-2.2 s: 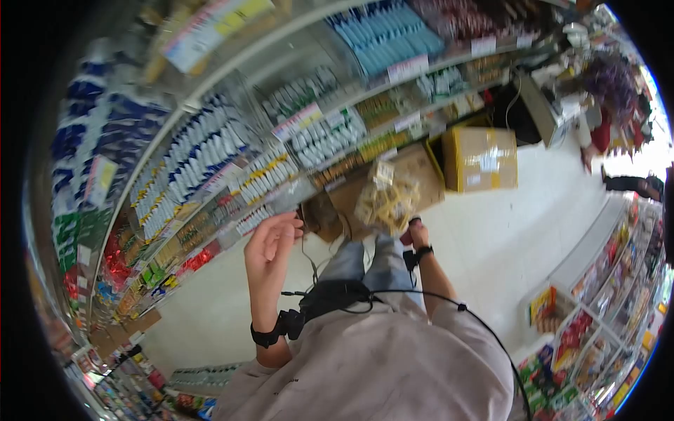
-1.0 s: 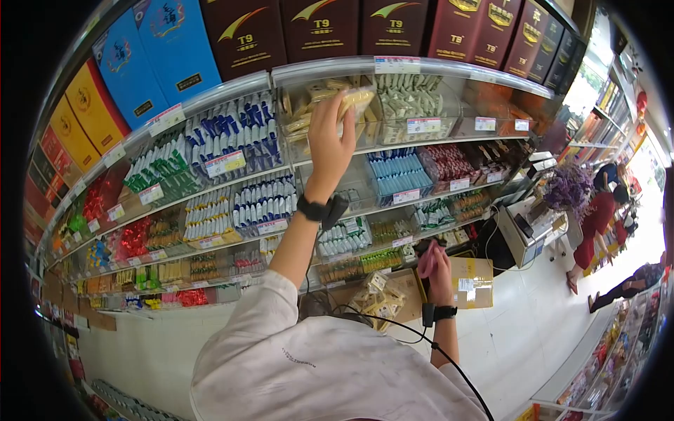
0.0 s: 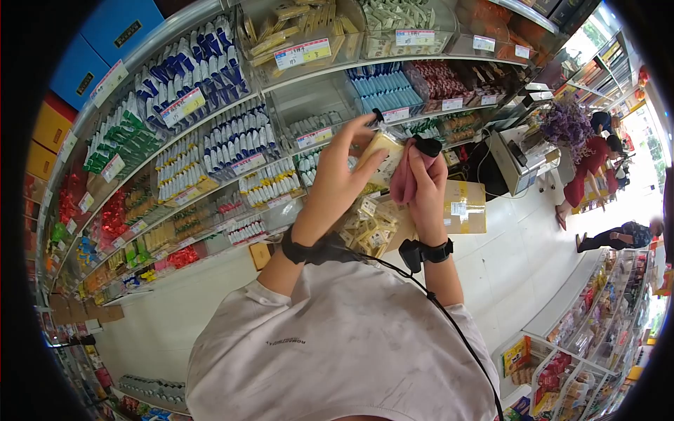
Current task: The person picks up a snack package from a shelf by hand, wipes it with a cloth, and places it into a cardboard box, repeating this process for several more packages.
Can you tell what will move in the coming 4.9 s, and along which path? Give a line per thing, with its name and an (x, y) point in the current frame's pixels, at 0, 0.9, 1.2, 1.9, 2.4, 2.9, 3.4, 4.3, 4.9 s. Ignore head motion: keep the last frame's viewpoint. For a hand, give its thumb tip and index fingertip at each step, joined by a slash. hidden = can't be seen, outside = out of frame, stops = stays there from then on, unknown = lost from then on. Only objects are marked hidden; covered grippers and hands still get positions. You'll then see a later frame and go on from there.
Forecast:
pink cloth with black trim: (410, 172) (412, 164) (414, 167) (421, 162) (424, 163) (396, 165) (427, 159) (438, 173) (453, 176)
yellow square snack package: (382, 157) (390, 163) (387, 170) (387, 159) (392, 149) (382, 131) (396, 144) (410, 142) (425, 165)
left hand: (382, 150)/(376, 122) (400, 174)/(398, 142) (400, 178)/(398, 158) (395, 169)/(392, 147) (388, 150)/(374, 126) (378, 135)/(377, 139) (380, 144)/(380, 137) (399, 144)/(391, 127) (420, 158)/(416, 144)
right hand: (415, 150)/(411, 144) (428, 146)/(412, 145) (434, 142)/(419, 139) (411, 156)/(404, 154) (413, 155)/(411, 153) (386, 174)/(397, 131) (421, 144)/(417, 145) (432, 161)/(425, 175) (450, 167)/(443, 167)

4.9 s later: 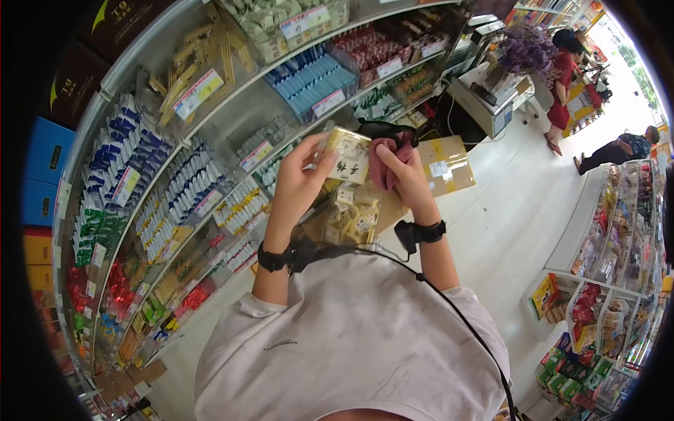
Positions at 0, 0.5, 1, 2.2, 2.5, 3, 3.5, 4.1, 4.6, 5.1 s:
pink cloth with black trim: (388, 156) (387, 181) (367, 207) (369, 164) (364, 158) (365, 153) (347, 143) (352, 159) (355, 145) (352, 157)
yellow square snack package: (349, 156) (370, 170) (359, 207) hidden hidden hidden hidden hidden hidden hidden
yellow square snack package: hidden hidden hidden hidden hidden (164, 70) (296, 124) (304, 154) (287, 157) (311, 156)
left hand: (335, 154)/(331, 138) (318, 172)/(315, 156) (272, 196)/(274, 187) (196, 88)/(186, 84) (209, 84)/(193, 97) (166, 77)/(156, 71) (288, 127)/(281, 110) (297, 157)/(285, 134) (277, 159)/(266, 140) (300, 157)/(295, 145)
right hand: (380, 147)/(374, 148) (384, 169)/(384, 169) (358, 203)/(362, 204) (375, 155)/(368, 149) (371, 150)/(363, 144) (376, 142)/(366, 137) (352, 125)/(337, 124) (341, 146)/(334, 147) (359, 121)/(351, 137) (331, 153)/(330, 154)

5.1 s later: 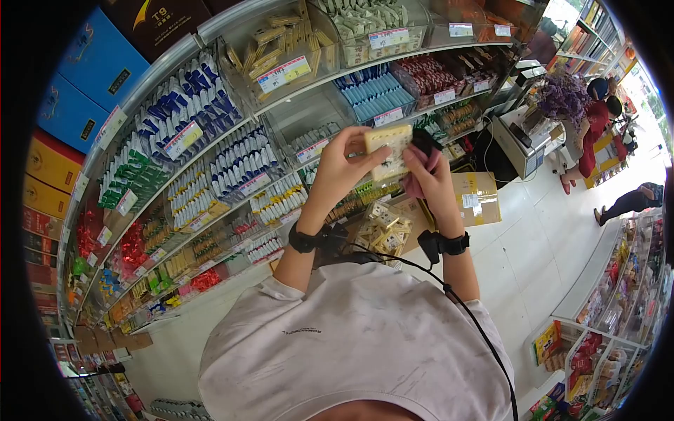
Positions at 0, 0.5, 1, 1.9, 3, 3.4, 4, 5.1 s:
pink cloth with black trim: (423, 160) (419, 162) (430, 160) (453, 167) (369, 179) (354, 195) (399, 195) (378, 237)
yellow square snack package: (390, 152) (387, 158) (396, 145) (411, 165) (330, 150) (320, 182) (386, 173) (378, 227)
left hand: (384, 149)/(378, 139) (378, 151)/(376, 132) (398, 159)/(385, 124) (406, 179)/(406, 162) (336, 172)/(326, 144) (311, 180)/(319, 168) (313, 175)/(314, 162) (284, 216)/(286, 211)
right hand: (408, 153)/(404, 154) (412, 150)/(413, 166) (424, 144)/(417, 165) (442, 153)/(443, 150) (360, 177)/(354, 181) (342, 193)/(345, 189) (392, 183)/(392, 182) (371, 235)/(374, 236)

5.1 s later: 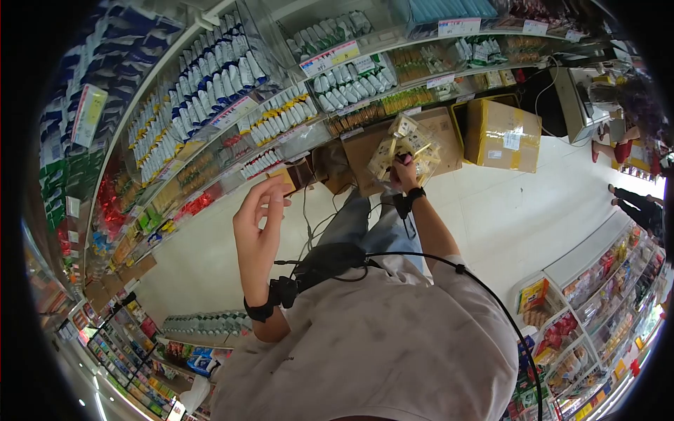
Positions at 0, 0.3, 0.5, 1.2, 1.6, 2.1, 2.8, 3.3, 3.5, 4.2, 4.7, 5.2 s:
pink cloth with black trim: (401, 163) (420, 167) (439, 160) (472, 162) (486, 160) (539, 138) (549, 217) (575, 199) (561, 224) (564, 213) (570, 208) (589, 214)
yellow square snack package: hidden hidden hidden hidden hidden hidden (541, 175) (539, 161) (556, 200) (539, 176) (546, 208) (524, 218)
left hand: (279, 193)/(282, 178) (263, 186)/(268, 168) (257, 175)/(265, 162) unknown
right hand: (393, 160)/(396, 161) (416, 156)/(421, 160) (441, 145)/(444, 142) (478, 148)/(477, 143) (495, 145)/(493, 138) (576, 134)/(557, 109) (569, 193)/(560, 167) (570, 191)/(561, 152) (581, 200)/(568, 155) (572, 199)/(563, 156) (579, 214)/(542, 182) (584, 195)/(585, 173)

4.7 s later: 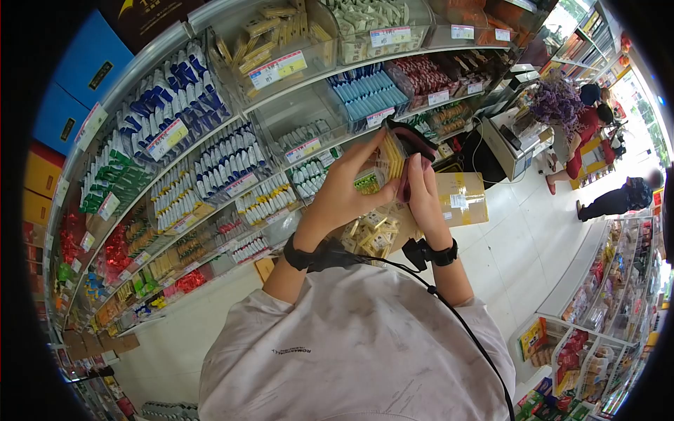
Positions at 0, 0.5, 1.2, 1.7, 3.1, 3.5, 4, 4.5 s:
pink cloth with black trim: (411, 158) (428, 158) (396, 187) (399, 183) (427, 180) (428, 184) (451, 192) (443, 196)
yellow square snack package: (391, 159) (387, 170) (367, 166) (372, 151) (395, 162) (394, 156) (416, 176) (415, 178)
left hand: (397, 184)/(385, 128) (389, 181)/(387, 162) (358, 166)/(353, 147) (349, 168)/(348, 149) (382, 154)/(381, 148) (377, 148)/(376, 143) (402, 160)/(400, 152) (424, 180)/(425, 168)
right hand: (411, 155)/(393, 156) (412, 147)/(414, 142) (389, 181)/(380, 169) (376, 184)/(377, 165) (418, 167)/(419, 167) (415, 178)/(420, 168) (448, 178)/(446, 177) (433, 194)/(441, 179)

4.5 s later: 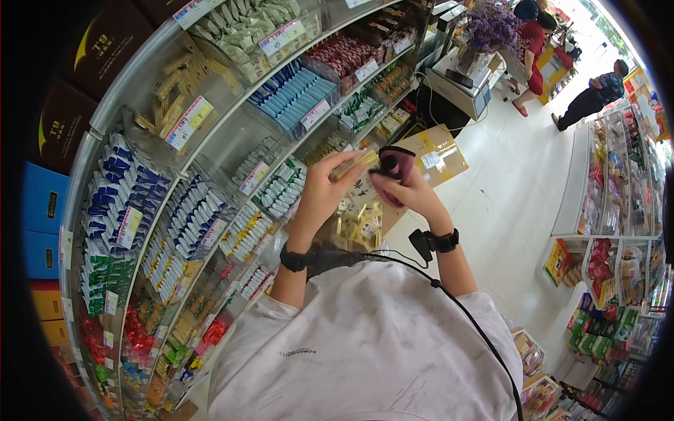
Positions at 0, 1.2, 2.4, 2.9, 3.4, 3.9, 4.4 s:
pink cloth with black trim: (392, 174) (363, 202) (358, 249) (383, 235) (375, 233) (380, 235) (391, 211)
yellow square snack package: (355, 168) (346, 201) hidden hidden hidden hidden hidden
left hand: (363, 168)/(360, 154) (280, 214)/(282, 209) (274, 235)/(277, 229) (271, 239)/(273, 232) (275, 251)/(278, 246) (275, 250)/(278, 244) (252, 214)/(256, 206)
right hand: (379, 177)/(384, 157) (356, 200)/(359, 202) (354, 255)/(358, 253) (380, 230)/(380, 233) (371, 228)/(373, 230) (375, 232)/(377, 232) (391, 203)/(392, 201)

